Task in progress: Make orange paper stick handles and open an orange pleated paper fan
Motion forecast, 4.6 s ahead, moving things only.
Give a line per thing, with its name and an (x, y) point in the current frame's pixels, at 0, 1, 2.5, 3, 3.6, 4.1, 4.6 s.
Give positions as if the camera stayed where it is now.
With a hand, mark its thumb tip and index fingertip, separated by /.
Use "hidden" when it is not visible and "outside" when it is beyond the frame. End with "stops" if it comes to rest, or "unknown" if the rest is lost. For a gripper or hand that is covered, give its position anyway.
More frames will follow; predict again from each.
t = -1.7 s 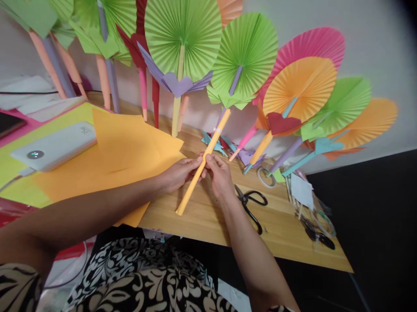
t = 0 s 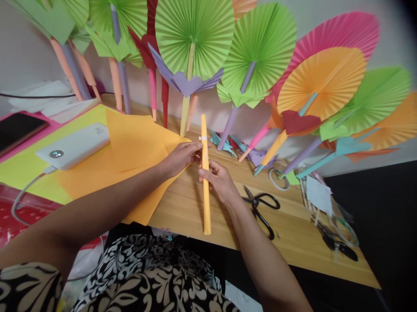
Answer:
rolled orange paper stick: (205, 172) (207, 178) (220, 180) (218, 181) (219, 182) (222, 181) (219, 178)
left hand: (205, 144)/(210, 150) (210, 152)/(201, 158) (208, 154)/(204, 154) (208, 154)/(204, 153) (203, 153)/(202, 155) stops
right hand: (196, 169)/(199, 170) (213, 153)/(210, 150) (212, 161)/(211, 155) (209, 161)/(210, 145) (208, 162)/(209, 144) (214, 162)/(210, 143) (218, 156)/(212, 147)

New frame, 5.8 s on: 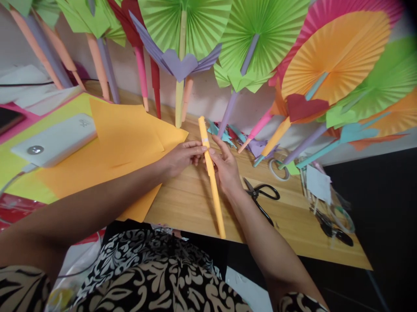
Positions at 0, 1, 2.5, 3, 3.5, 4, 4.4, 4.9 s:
rolled orange paper stick: (212, 175) (206, 180) (207, 182) (208, 178) (208, 181) (207, 185) (208, 188) (214, 190)
left hand: (210, 150)/(205, 153) (210, 154)/(210, 151) (211, 154)/(213, 151) (210, 149)/(213, 149) (205, 147)/(205, 148) (204, 148)/(204, 151) (201, 149)/(201, 151) (201, 146)/(200, 149)
right hand: (208, 147)/(210, 134) (215, 147)/(211, 147) (223, 146)/(220, 139) (210, 151)/(211, 133) (207, 154)/(211, 132) (205, 156)/(207, 132) stops

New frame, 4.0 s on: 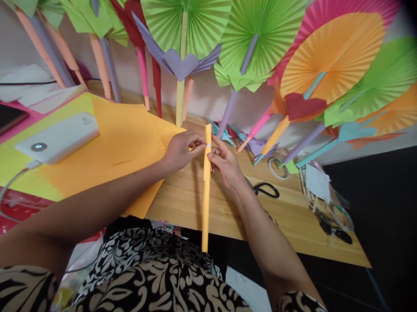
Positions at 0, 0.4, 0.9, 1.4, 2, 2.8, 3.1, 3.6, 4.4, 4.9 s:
rolled orange paper stick: (207, 182) (208, 185) (214, 187) (208, 184) (207, 184) (212, 184) (210, 178) stops
right hand: (205, 153)/(208, 130) (206, 154)/(206, 132) (208, 154)/(206, 133) (206, 153)/(211, 129) (203, 155)/(212, 128) (211, 152)/(215, 127) (207, 152)/(213, 128) (210, 149)/(211, 134) (208, 151)/(209, 133) (206, 152)/(208, 134)

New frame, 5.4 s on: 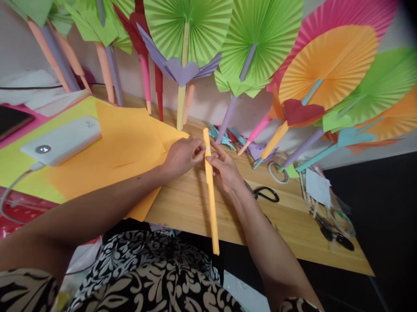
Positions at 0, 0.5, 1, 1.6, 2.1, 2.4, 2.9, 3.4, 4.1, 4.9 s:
right hand: (205, 157)/(207, 138) (206, 156)/(209, 138) (206, 155)/(211, 136) (207, 156)/(211, 137) (205, 155)/(213, 136) (205, 156)/(214, 136) (204, 156)/(213, 136) (205, 156)/(213, 135) (204, 157)/(216, 135) (208, 156)/(211, 137)

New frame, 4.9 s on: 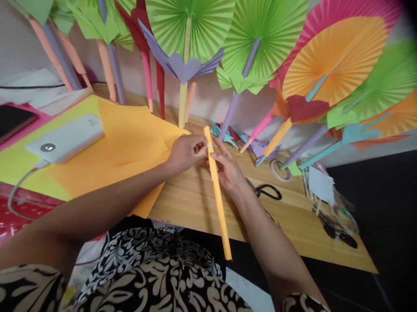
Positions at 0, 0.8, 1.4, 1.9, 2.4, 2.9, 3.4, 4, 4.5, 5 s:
rolled orange paper stick: (216, 185) (219, 186) (211, 182) (218, 184) (222, 184) (213, 178) stops
left hand: (203, 148)/(203, 151) (206, 145)/(207, 149) (204, 148)/(204, 151) (201, 146)/(202, 148) (202, 137)/(204, 145) (204, 139)/(201, 148) stops
right hand: (210, 153)/(213, 135) (211, 153)/(212, 135) (207, 154)/(215, 132) (210, 154)/(212, 134) (216, 152)/(214, 134) (209, 149)/(221, 128) (205, 150)/(223, 127) stops

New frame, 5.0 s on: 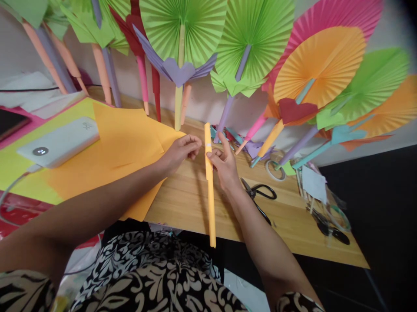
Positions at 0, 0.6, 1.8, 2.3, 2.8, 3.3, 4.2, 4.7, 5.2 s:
rolled orange paper stick: (210, 180) (216, 184) (203, 173) (183, 176) (186, 179) (179, 187) stops
left hand: (201, 144)/(200, 146) (203, 143)/(198, 149) (202, 144)/(198, 148) (205, 149)/(208, 150) (206, 155)/(211, 154) (207, 155)/(207, 161) (206, 156)/(206, 162) (205, 158)/(208, 160) (205, 156)/(208, 158)
right hand: (205, 151)/(219, 128) (211, 151)/(215, 132) (207, 150)/(210, 135) (220, 147)/(215, 140) (210, 150)/(206, 147) (210, 150)/(205, 145) (209, 151)/(204, 144) (209, 152)/(202, 144) (212, 151)/(207, 139)

